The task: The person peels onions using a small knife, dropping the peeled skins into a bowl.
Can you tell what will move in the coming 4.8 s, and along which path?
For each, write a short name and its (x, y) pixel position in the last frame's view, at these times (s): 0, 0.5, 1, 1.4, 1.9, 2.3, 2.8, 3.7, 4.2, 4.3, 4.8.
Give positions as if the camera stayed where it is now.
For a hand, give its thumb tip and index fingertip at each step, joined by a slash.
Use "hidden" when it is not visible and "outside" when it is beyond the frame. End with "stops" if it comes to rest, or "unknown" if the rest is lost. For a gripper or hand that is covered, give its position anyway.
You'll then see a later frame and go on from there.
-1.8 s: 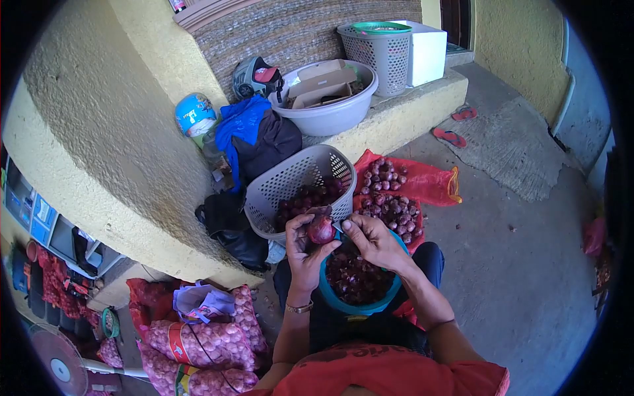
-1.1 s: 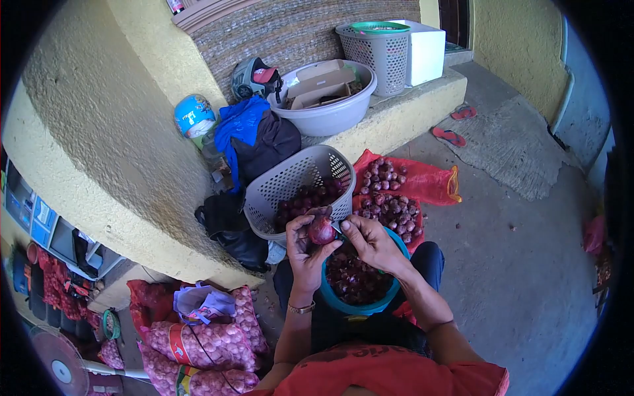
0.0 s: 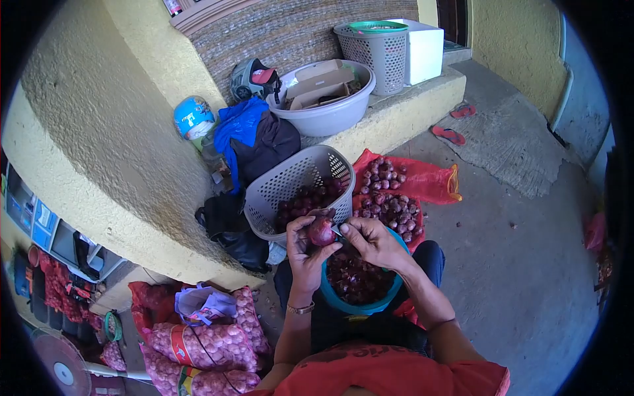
small green-handled knife: (343, 236) (346, 235) (345, 234) (343, 230) (343, 228) (347, 228) (353, 228) (356, 234) (351, 256) (352, 259) (392, 264)
left hand: (341, 245)/(313, 219) (343, 243)/(314, 218) (342, 242)/(313, 217) (338, 245)/(315, 214) (325, 242)/(312, 214) (327, 244)/(312, 215) (331, 246)/(316, 219) (318, 242)/(309, 218) (316, 238)/(306, 210) (313, 236)/(304, 210) (306, 237)/(300, 210)

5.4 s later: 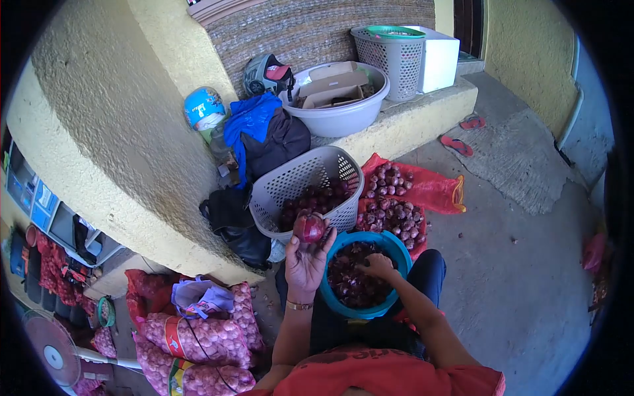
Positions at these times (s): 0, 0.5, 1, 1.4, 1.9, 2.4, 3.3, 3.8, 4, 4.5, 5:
red onion: (310, 229) (321, 229) (322, 230) (325, 229) (333, 230) (336, 232) (318, 225) (316, 230) (324, 228) (330, 227) (330, 225)
small green-handled knife: (384, 261) (367, 245) (350, 232) (353, 231) (362, 230) (364, 237) (382, 264) (376, 265) (373, 265) (353, 231) (351, 229)
left hand: (295, 241)/(304, 215) (319, 246)/(307, 215) (322, 247)/(309, 217) (326, 247)/(312, 217) (337, 249)/(323, 218) (328, 242)/(326, 217) (308, 235)/(303, 213) (312, 242)/(307, 215) (323, 240)/(312, 212) (329, 241)/(317, 213) (329, 240)/(317, 212)
right hand: (358, 269)/(366, 256) (356, 226)/(355, 233) (342, 235)/(347, 243) (345, 233)/(348, 239) (347, 229)/(355, 237) (350, 240)/(366, 245) (351, 270)/(356, 263) (359, 269)/(367, 261) (357, 245)/(361, 247) (353, 223)/(353, 237) (351, 222)/(352, 236)

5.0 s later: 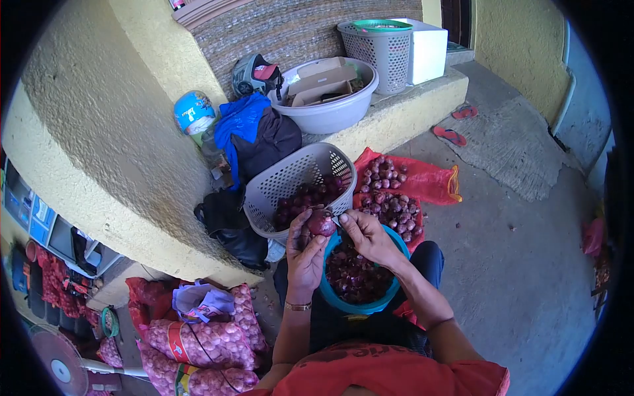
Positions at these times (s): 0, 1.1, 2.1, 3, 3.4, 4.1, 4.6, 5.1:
small green-handled knife: (343, 226) (353, 225) (347, 222) (354, 227) (355, 251) (356, 238) (353, 227) (353, 232)
left hand: (322, 237)/(307, 210) (320, 237)/(315, 214) (315, 235)/(313, 213) (317, 236)/(315, 214) (310, 231)/(307, 209) (310, 229)/(307, 208) (315, 231)/(312, 209) (316, 234)/(311, 213)
right hand: (342, 218)/(344, 232) (340, 223)/(350, 233) (350, 213)/(354, 226) (341, 231)/(354, 234) (340, 259)/(355, 254) (344, 245)/(353, 236) (336, 236)/(349, 226) (338, 235)/(352, 235)

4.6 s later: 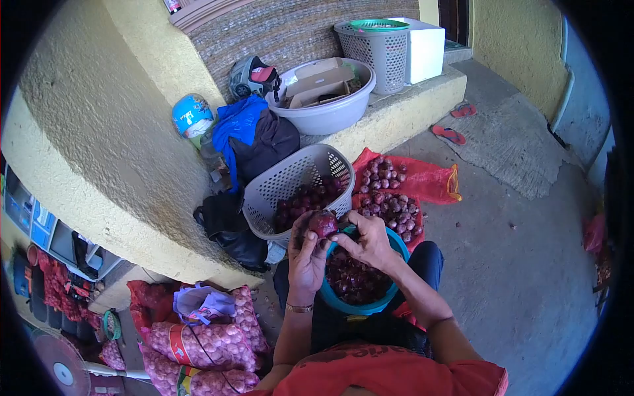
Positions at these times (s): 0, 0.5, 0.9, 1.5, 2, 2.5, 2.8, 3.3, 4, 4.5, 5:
red onion: (323, 224) (323, 227) (325, 229) (321, 228) (310, 226) (309, 229) (316, 225) (317, 225) (319, 226) (323, 228) (325, 226)
small green-handled knife: (350, 229) (349, 234) (351, 242) (347, 256) (355, 253) (388, 259) (349, 233) (358, 233) (351, 225) stops
left hand: (311, 233)/(309, 212) (313, 236)/(308, 215) (314, 237)/(307, 216) (311, 234)/(309, 216) (296, 231)/(299, 214) (310, 243)/(300, 213) (319, 241)/(306, 211) (322, 241)/(308, 210) (326, 245)/(308, 213) (332, 247)/(314, 214) (325, 242)/(315, 214)
right hand: (332, 238)/(345, 228) (334, 238)/(349, 237) (334, 246)/(345, 243) (333, 264)/(345, 254) (342, 258)/(349, 253) (350, 258)/(356, 248) (349, 242)/(353, 230) (352, 244)/(362, 233) (345, 223)/(350, 229) (339, 231)/(349, 237) (339, 231)/(349, 237)

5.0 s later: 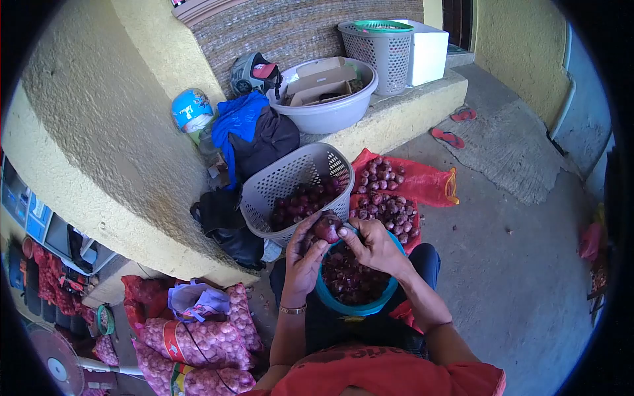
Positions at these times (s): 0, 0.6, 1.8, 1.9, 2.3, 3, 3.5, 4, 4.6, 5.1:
small green-handled knife: (351, 229) (352, 229) (352, 244) (352, 249) (357, 261) (356, 236) (350, 224) stops
left hand: (326, 243)/(317, 214) (326, 242)/(318, 214) (322, 242)/(318, 216) (320, 239)/(317, 216) (303, 231)/(304, 211) (297, 228)/(304, 210) (305, 228)/(312, 212) (310, 230)/(314, 212) (308, 228)/(315, 212) (313, 228)/(318, 211)
right hand: (341, 231)/(350, 238) (340, 236)/(355, 232) (343, 255)/(355, 244) (342, 259)/(354, 248) (345, 270)/(351, 257) (348, 239)/(357, 229) (338, 231)/(344, 220) (339, 232)/(346, 230) (340, 233)/(351, 223) (337, 241)/(350, 222)

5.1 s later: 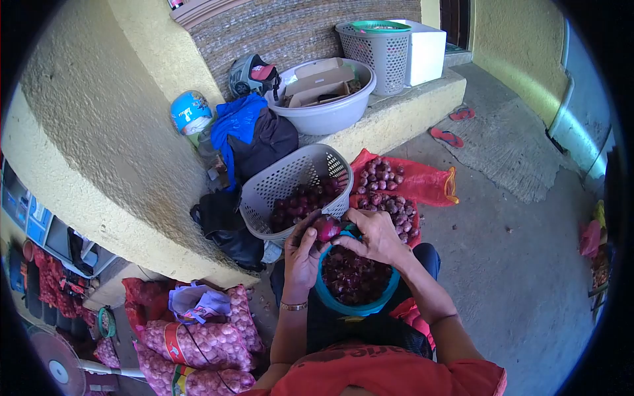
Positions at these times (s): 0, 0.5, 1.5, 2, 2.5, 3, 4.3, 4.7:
red onion: (327, 228) (329, 224) (314, 220) (317, 225) (322, 218) (327, 216) stops
small green-handled knife: (349, 226) (353, 224) (385, 252) (370, 240) (346, 221) (350, 217) stops
left hand: (311, 229)/(316, 212) (311, 224)/(318, 208) (305, 226)/(302, 206) (315, 234)/(307, 210) (320, 229)/(310, 204) (318, 224)/(314, 200) stops
right hand: (336, 242)/(348, 222) (339, 237)/(355, 221) (347, 255)/(350, 246) (351, 259)/(358, 247) (336, 231)/(349, 218) (338, 228)/(354, 213) (341, 228)/(356, 216) (344, 227)/(359, 214)

